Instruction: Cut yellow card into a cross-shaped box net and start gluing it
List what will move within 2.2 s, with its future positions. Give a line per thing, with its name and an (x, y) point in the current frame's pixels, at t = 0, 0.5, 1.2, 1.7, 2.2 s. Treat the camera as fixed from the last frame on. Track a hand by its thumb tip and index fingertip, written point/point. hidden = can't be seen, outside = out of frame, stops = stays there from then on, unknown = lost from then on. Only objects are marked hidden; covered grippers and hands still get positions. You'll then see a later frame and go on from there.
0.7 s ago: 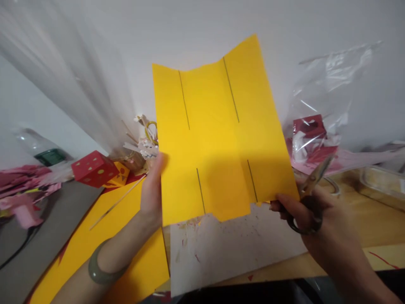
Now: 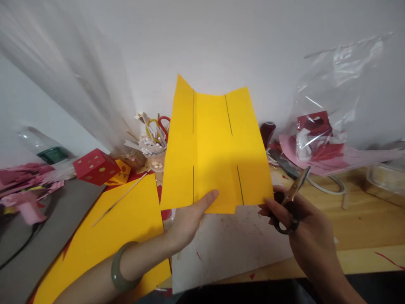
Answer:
creased yellow card with black lines: (215, 152) (202, 144) (204, 147) (202, 148) (198, 146)
black-handled scissors: (289, 201) (257, 233) (248, 226) (248, 226) (248, 222)
left hand: (215, 191)/(211, 183) (206, 190)/(207, 185) (214, 189)/(213, 187) stops
right hand: (263, 197)/(269, 191) (249, 242)/(254, 234) (236, 231)/(241, 224) (237, 230)/(242, 221) (237, 229)/(243, 219)

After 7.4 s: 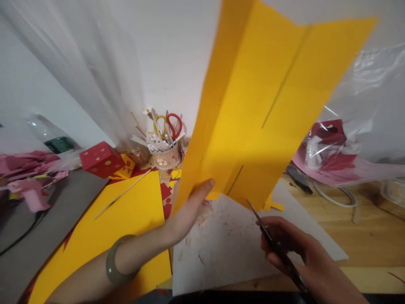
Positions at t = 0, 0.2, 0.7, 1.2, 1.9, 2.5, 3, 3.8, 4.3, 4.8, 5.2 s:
creased yellow card with black lines: hidden (253, 130) (259, 150) (257, 151) (254, 148) (255, 145) (261, 151) (267, 157) (269, 161) stops
black-handled scissors: (267, 235) (289, 234) (246, 247) (244, 244) (241, 239) (242, 239) (241, 236) (240, 234) (243, 239) (243, 238) (241, 234)
right hand: (263, 243)/(259, 226) (278, 245)/(273, 228) (240, 261)/(237, 245) unknown

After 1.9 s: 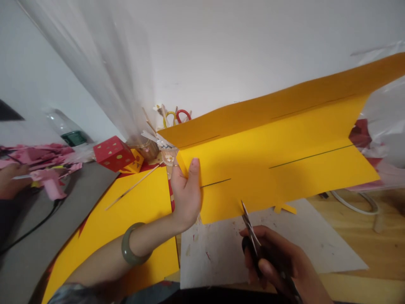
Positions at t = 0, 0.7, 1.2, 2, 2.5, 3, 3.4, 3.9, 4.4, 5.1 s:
creased yellow card with black lines: (272, 147) (273, 144) (280, 151) (287, 158) (290, 161) (291, 161) (293, 163) stops
left hand: (195, 157)/(195, 161) (194, 156)/(195, 164) (198, 159)/(199, 160) (201, 163)/(203, 161) (204, 164)/(206, 165) (202, 165)/(206, 166) (204, 164)/(210, 164) (205, 168)/(207, 167) (209, 167)/(209, 168) (209, 167)/(210, 170)
right hand: (254, 258)/(244, 240) (242, 252)/(244, 238) (241, 251)/(244, 235) (239, 245)/(244, 234) (241, 244)/(249, 244) (241, 240)/(250, 242) (251, 247)/(248, 242) (259, 245)/(253, 248) (254, 252)/(255, 247) (250, 247)/(258, 251)

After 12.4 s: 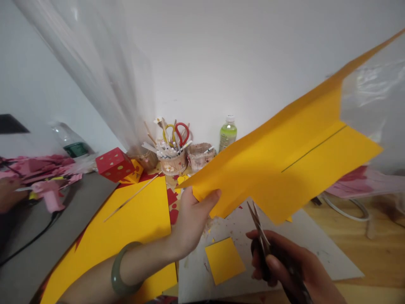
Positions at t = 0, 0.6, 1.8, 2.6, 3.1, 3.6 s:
creased yellow card with black lines: (282, 160) (286, 161) (275, 143) (274, 161) (278, 169) (283, 266)
black-handled scissors: (264, 241) (261, 237) (257, 240) (326, 231) (363, 219) (311, 193)
left hand: (221, 187)/(224, 181) (222, 193)/(221, 193) (219, 187)/(213, 170) (217, 182)/(214, 174) (186, 151)/(185, 147) (283, 225)/(300, 211)
right hand: (258, 246)/(246, 237) (250, 240)/(244, 230) (245, 243)/(245, 230) (281, 222)/(283, 224) (316, 214)/(330, 227) (285, 202)/(284, 191)

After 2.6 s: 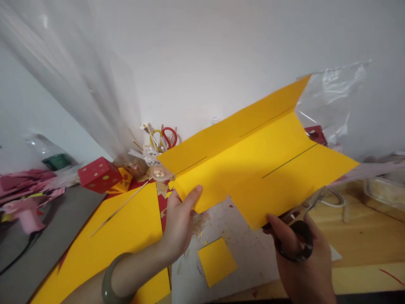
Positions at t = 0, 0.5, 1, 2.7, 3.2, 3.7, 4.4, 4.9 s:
creased yellow card with black lines: (253, 159) (258, 166) (261, 258) (258, 222) (256, 225) (258, 229) (255, 235) (253, 235)
black-handled scissors: (301, 220) (329, 205) (283, 187) (273, 188) (270, 187) (270, 189) (263, 193) (262, 195)
left hand: (201, 184)/(199, 176) (169, 156)/(168, 151) (260, 219)/(272, 204) (225, 186)/(229, 181) (225, 189)/(230, 183) (224, 192)/(226, 184) (229, 191)/(234, 179) (230, 195)/(236, 180)
right hand: (264, 216)/(265, 218) (292, 205)/(304, 216) (263, 197)/(261, 186) (293, 197)/(277, 188) (289, 190)/(271, 182) (290, 186)/(271, 182) (276, 193)/(266, 188) (275, 196)/(263, 192)

